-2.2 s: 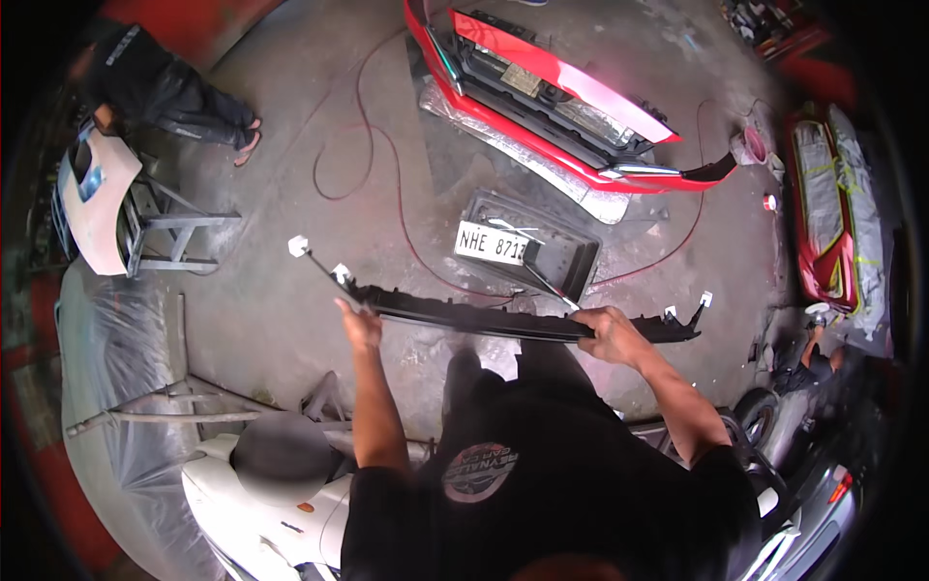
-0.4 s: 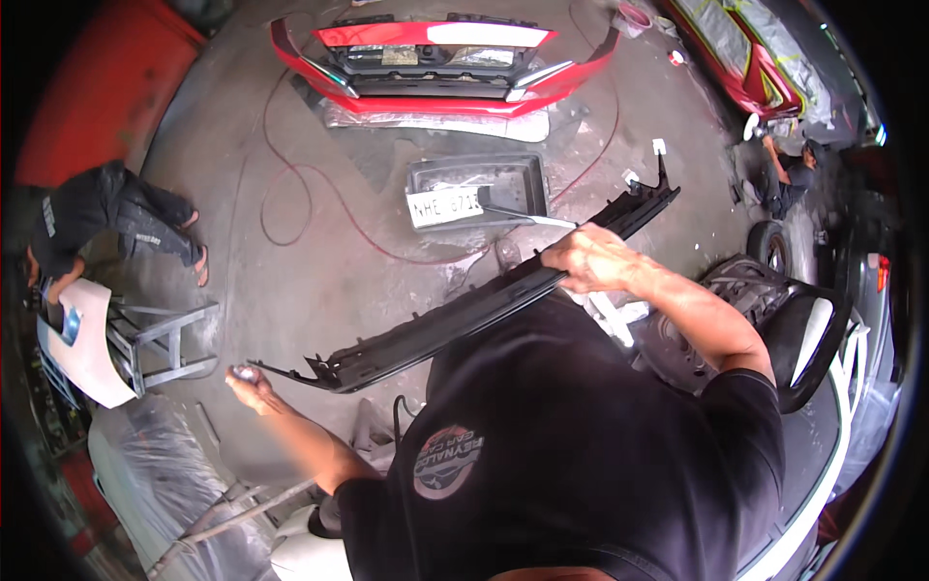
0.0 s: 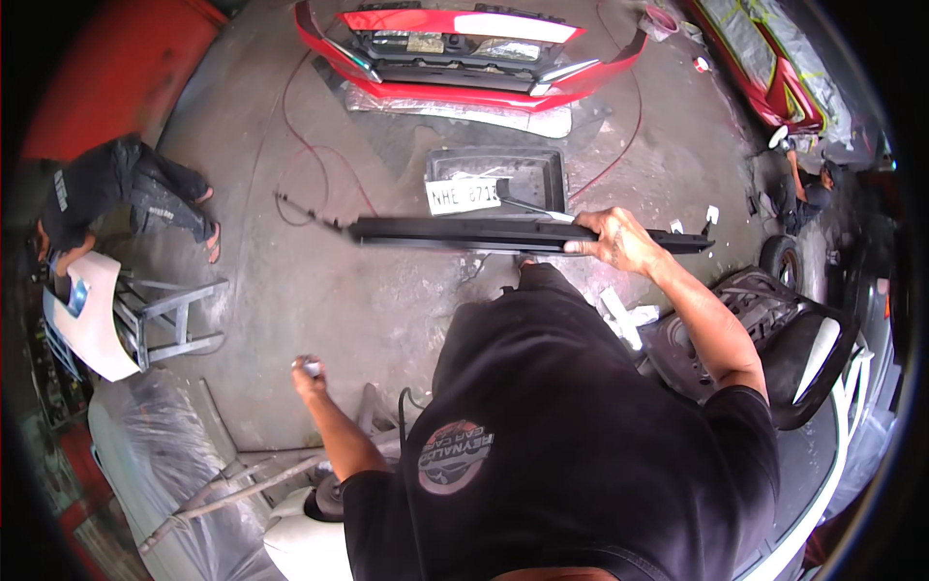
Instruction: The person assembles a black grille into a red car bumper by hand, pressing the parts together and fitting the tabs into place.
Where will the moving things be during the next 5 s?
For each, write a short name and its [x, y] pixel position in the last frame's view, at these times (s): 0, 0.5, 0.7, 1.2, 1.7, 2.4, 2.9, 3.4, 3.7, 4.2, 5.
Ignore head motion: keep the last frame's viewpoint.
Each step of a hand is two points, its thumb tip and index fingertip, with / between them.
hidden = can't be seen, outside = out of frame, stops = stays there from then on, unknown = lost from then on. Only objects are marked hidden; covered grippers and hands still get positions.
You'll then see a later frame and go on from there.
black car grille: [508, 234] [555, 180] [570, 166] [530, 155] [328, 156] [274, 43] [391, 58] [386, 41] [377, 16] [382, 35] [421, 71]
small white foam pad: [311, 369] [426, 316] [458, 258] [483, 229] hidden hidden hidden hidden hidden hidden hidden
small white foam pad: [711, 214] [714, 215] [716, 216] [718, 218] [531, 117] [308, 57] [198, 59] [216, 4] outside [237, 4] [261, 1]
small white foam pad: [676, 227] [679, 221] [679, 219] [681, 214] [538, 158] [305, 87] [192, 82] [208, 29] outside [222, 21] [256, 18]
left hand: [301, 354]/[302, 354] [421, 297]/[419, 294] [458, 240]/[450, 237] [480, 232]/[472, 226] [342, 172]/[352, 162] [225, 93]/[228, 89] [321, 80]/[330, 67] [317, 57]/[340, 42] [319, 28]/[339, 19] [329, 32]/[348, 22] [409, 37]/[426, 36]
right hand: [573, 248]/[579, 227] [602, 196]/[611, 192] [618, 187]/[626, 184] [572, 183]/[575, 168] [353, 153]/[356, 131] [316, 42]/[320, 42] [422, 48]/[414, 39] [419, 28]/[416, 18] [424, 13]/[414, 2] [427, 53]/[415, 41] [445, 79]/[435, 64]

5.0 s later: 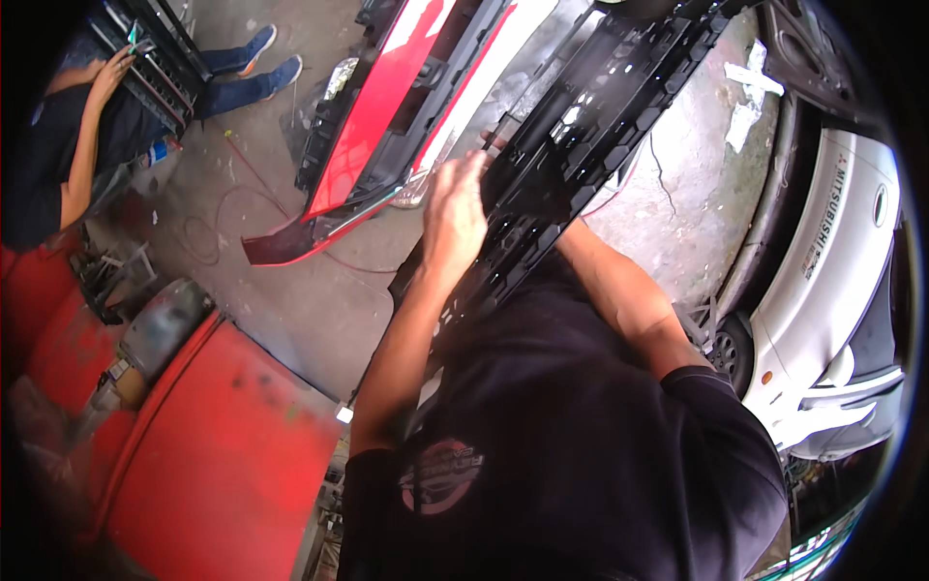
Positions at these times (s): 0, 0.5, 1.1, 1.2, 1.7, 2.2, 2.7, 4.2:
black car grille: [530, 182] [521, 157] [481, 139] [476, 134] [466, 132] [461, 113] [456, 99] [467, 111]
small white foam pad: [344, 414] [343, 361] [321, 294] [314, 290] [321, 271] [339, 230] [378, 223] [373, 235]
small white foam pad: [361, 407] [377, 381] [334, 313] [328, 307] [332, 274] [335, 244] [375, 237] [384, 250]
left hand: [477, 185]/[482, 157] [525, 243]/[511, 192] [455, 188]/[456, 167] [451, 184]/[452, 166] [440, 161]/[440, 145] [428, 136]/[424, 121] [440, 136]/[432, 120] [458, 148]/[458, 125]
right hand: [530, 140]/[488, 139] [519, 143]/[492, 137] [502, 223]/[499, 213] [518, 292]/[517, 278] [517, 201]/[521, 187] [484, 104]/[487, 85] [478, 99]/[477, 80] [486, 97]/[477, 83]

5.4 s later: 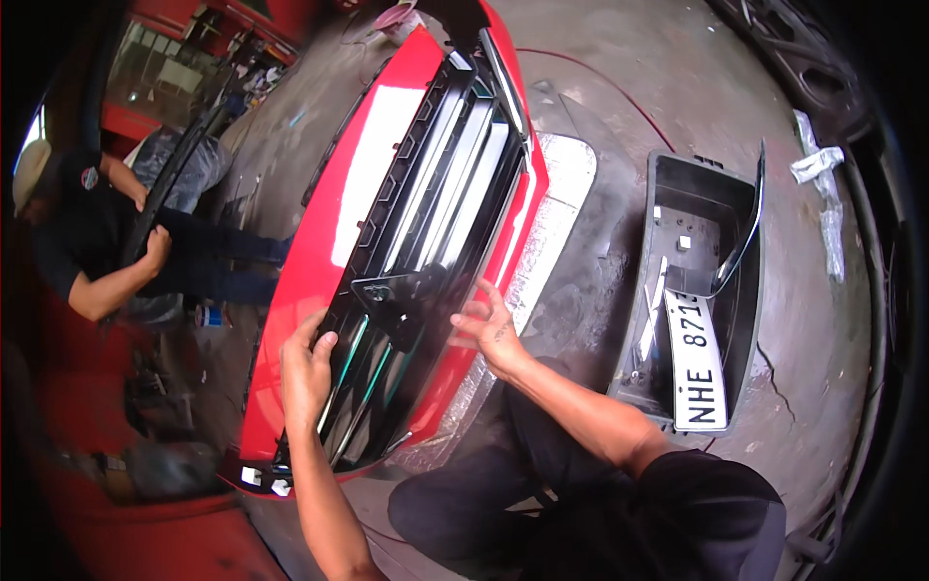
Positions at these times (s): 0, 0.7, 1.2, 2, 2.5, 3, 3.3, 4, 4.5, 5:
black car grille: [406, 298] [397, 293] [378, 299] [359, 291] [355, 290] [368, 294] [373, 290] [398, 276] [392, 293] [355, 327]
small white foam pad: [251, 475] [257, 475] [271, 477] hidden hidden [269, 476] [258, 472] [273, 488] [276, 475] [280, 475]
small white foam pad: [280, 487] [293, 486] [291, 480] [289, 469] [279, 473] [304, 489] [295, 483] [245, 465] [249, 453] [259, 422]
left hand: [328, 336]/[324, 314] [322, 329]/[315, 305] [314, 330]/[306, 309] [294, 326]/[285, 309] [303, 326]/[291, 307] [308, 383]/[278, 359] [306, 425]/[266, 410] [326, 477]/[308, 477] [283, 478]/[262, 476] [287, 475]/[274, 468]
right hand: [453, 318]/[477, 281] [443, 315]/[468, 276] [415, 325]/[447, 281] [399, 341]/[419, 303] [398, 338]/[419, 301] [400, 336]/[422, 302] [402, 334]/[423, 298] [421, 318]/[429, 297] [431, 303]/[450, 273] [428, 278]/[457, 257]

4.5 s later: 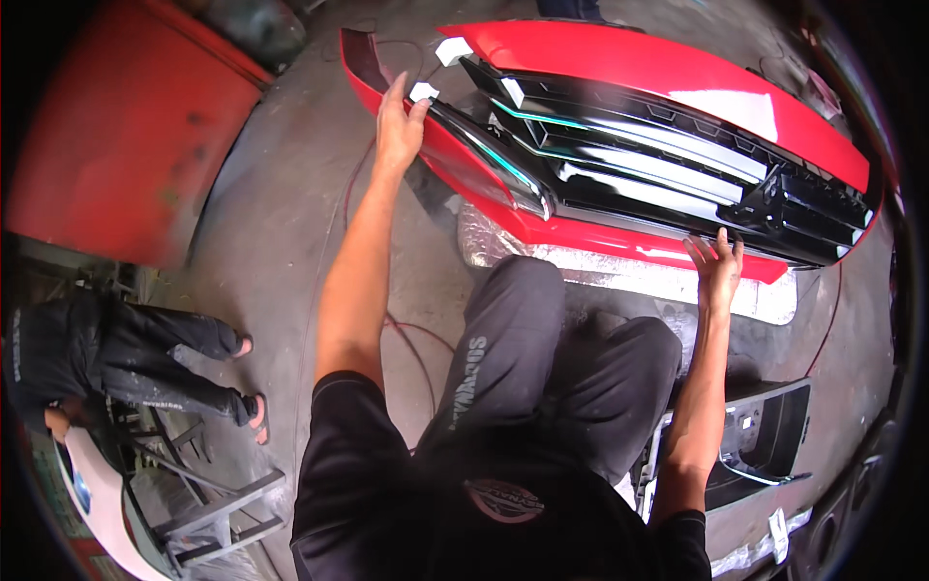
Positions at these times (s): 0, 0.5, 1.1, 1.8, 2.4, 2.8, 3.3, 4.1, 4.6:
black car grille: [755, 200] [747, 179] [715, 159] [705, 166] [751, 187] [752, 190] [761, 186] [761, 200] [709, 182]
small white foam pad: [422, 93] [427, 97] [398, 92] hidden hidden hidden hidden [456, 82] [364, 49]
small white foam pad: [453, 49] [489, 51] [515, 53] [499, 53] [481, 53] [470, 57] [469, 58] [443, 51] [337, 27]
left hand: [425, 102]/[407, 77] [434, 105]/[433, 86] [412, 95]/[410, 80] [431, 115]/[437, 104] [502, 56]/[499, 48] [489, 58]/[487, 46] [487, 57]/[484, 48] [466, 41]/[465, 43] [372, 18]/[370, 25]
right hand: [725, 227]/[729, 230] [754, 224]/[743, 234] [763, 233]/[746, 230] [769, 232]/[748, 239] [756, 236]/[753, 244] [753, 228]/[745, 240] [743, 211]/[766, 254] [738, 200]/[761, 259] [741, 196]/[764, 248]

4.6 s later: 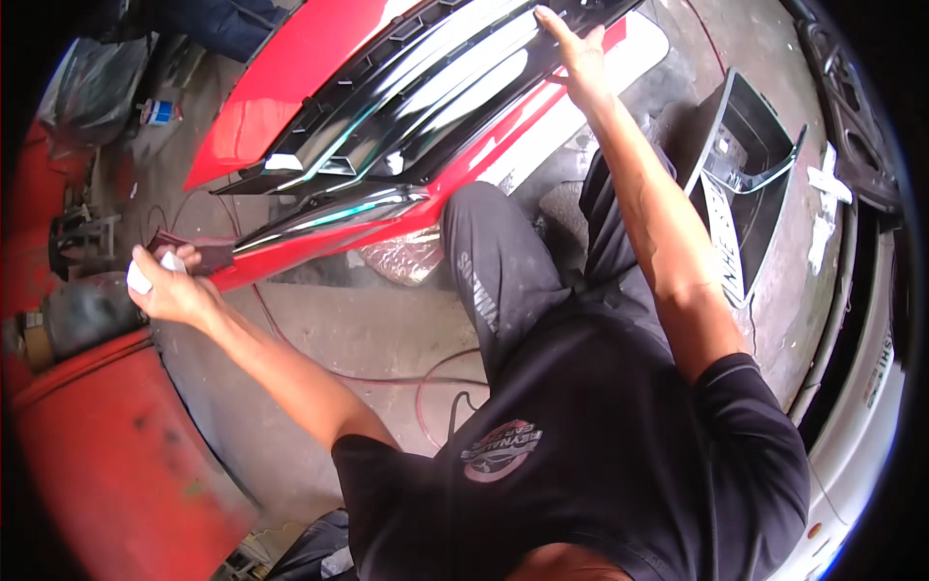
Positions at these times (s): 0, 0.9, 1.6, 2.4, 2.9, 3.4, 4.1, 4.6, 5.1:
black car grille: [508, 29] outside outside [547, 6] [532, 20] [531, 21] [538, 1] outside [522, 10]
small white foam pad: [139, 276] [374, 249] hidden hidden hidden hidden hidden hidden hidden
left hand: [148, 240]/[155, 243] [392, 235]/[372, 238] [240, 165]/[237, 168] [247, 151]/[268, 155] [251, 143]/[278, 153] [259, 152]/[264, 141] [294, 160]/[278, 159] [292, 206]/[282, 196] [270, 221]/[261, 213]
right hand: [545, 13]/[604, 26] [543, 21]/[571, 21] [558, 21]/[605, 38] [569, 9]/[584, 16] [581, 4]/[567, 9] [597, 9]/[580, 16] [592, 20]/[591, 20] stops

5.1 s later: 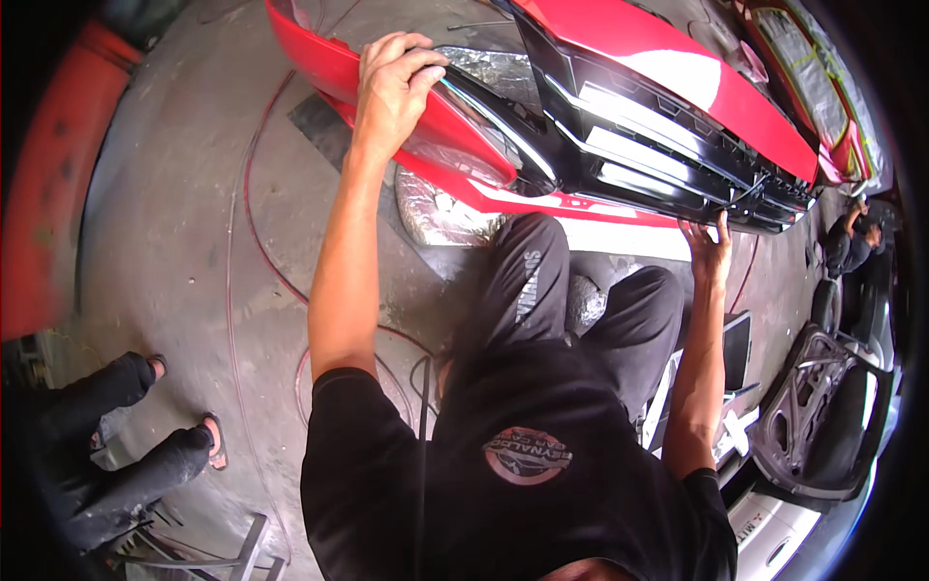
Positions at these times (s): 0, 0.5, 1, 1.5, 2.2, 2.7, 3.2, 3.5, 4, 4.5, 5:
black car grille: [734, 186] [725, 186] [736, 180] [743, 181] [719, 191] [721, 183] [715, 161] [714, 163] [724, 182] [737, 194] [745, 195]
left hand: [436, 72]/[440, 58] [444, 70]/[440, 59] [444, 71]/[441, 49] [446, 89]/[438, 66] [672, 104]/[694, 85] [689, 90]/[712, 55] [688, 73]/[708, 42] [676, 106]/[711, 54] [691, 120]/[721, 66] [761, 147]/[781, 125] [756, 133]/[785, 123]
right hand: [722, 214]/[715, 205] [727, 214]/[714, 204] [724, 215]/[719, 210] [721, 224]/[713, 218] [703, 210]/[703, 228] [697, 191]/[694, 210] [698, 179]/[704, 203] [700, 187]/[702, 206] [706, 201]/[737, 219] [713, 212]/[751, 216] [738, 204]/[756, 202]

